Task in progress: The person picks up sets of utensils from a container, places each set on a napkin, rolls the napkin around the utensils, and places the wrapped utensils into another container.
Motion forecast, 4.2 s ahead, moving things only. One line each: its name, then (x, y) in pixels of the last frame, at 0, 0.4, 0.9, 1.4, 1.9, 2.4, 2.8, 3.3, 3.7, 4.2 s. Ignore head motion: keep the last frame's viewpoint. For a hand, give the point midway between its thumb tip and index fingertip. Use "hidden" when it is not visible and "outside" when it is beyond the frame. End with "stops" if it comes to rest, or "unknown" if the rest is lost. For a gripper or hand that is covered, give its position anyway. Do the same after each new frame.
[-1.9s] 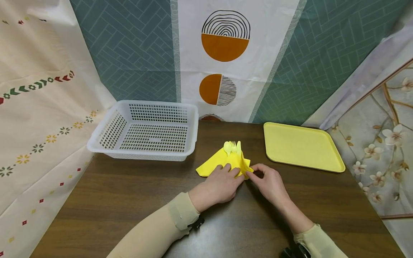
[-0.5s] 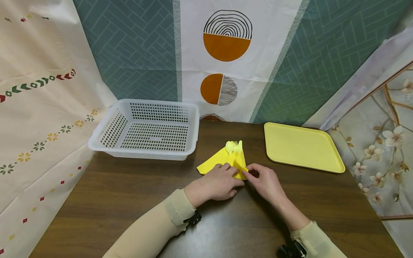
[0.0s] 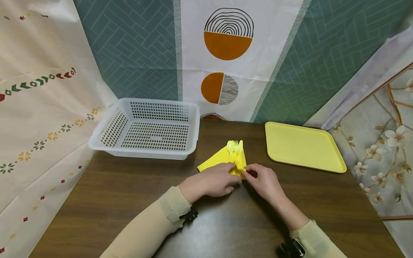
left hand: (234, 187) (231, 185) (227, 185) (224, 187) (223, 186) (217, 184) (217, 185) (225, 178) (223, 178) (221, 175)
right hand: (241, 172) (239, 175) (239, 177) (237, 179) (234, 179) (236, 177) (232, 178) (233, 181) (237, 181) (239, 183)

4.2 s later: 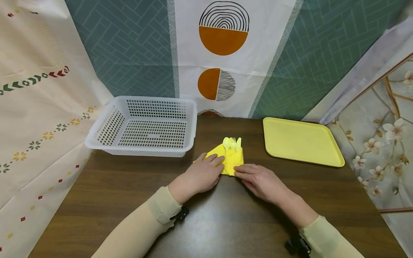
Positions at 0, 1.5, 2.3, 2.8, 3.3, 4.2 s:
left hand: (219, 172) (227, 180) stops
right hand: (237, 179) (238, 170) (237, 163) (235, 171) (236, 174) (238, 176)

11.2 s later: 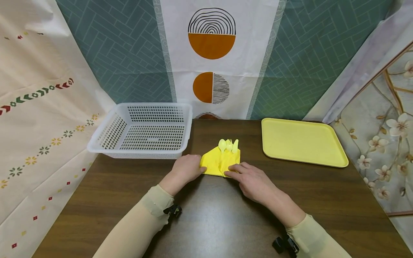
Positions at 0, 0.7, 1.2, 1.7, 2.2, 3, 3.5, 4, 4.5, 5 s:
yellow napkin with plastic cutlery: (220, 161) (220, 161) (221, 161) (221, 161) (221, 161) (222, 160) (223, 160) (225, 160) (227, 160) (228, 159)
left hand: (200, 169) (201, 168) (201, 169) (201, 169) (199, 170) (202, 169) (204, 167) (207, 164) (212, 164) (217, 164)

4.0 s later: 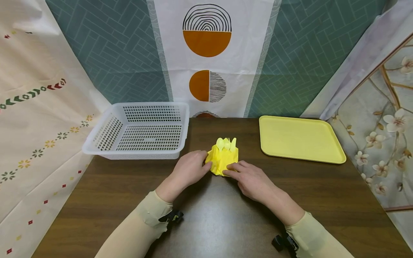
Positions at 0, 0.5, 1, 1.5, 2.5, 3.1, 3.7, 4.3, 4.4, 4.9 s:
left hand: (205, 164) (209, 164) (215, 163) (213, 165) (215, 164) (218, 166) (222, 166) stops

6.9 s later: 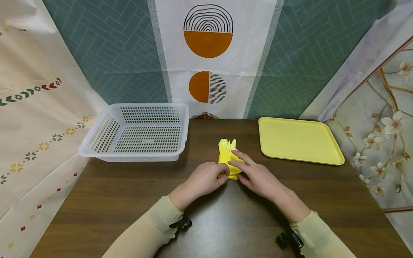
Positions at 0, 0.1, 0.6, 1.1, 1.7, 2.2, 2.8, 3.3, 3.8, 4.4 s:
left hand: (226, 178) (226, 178) (225, 179) (222, 180) (221, 183) (221, 174) (218, 162) (220, 171) (220, 181) (220, 182)
right hand: (232, 171) (233, 172) (234, 176) (234, 177) (234, 179) (234, 182) (234, 182) (234, 183) (235, 183) (239, 184)

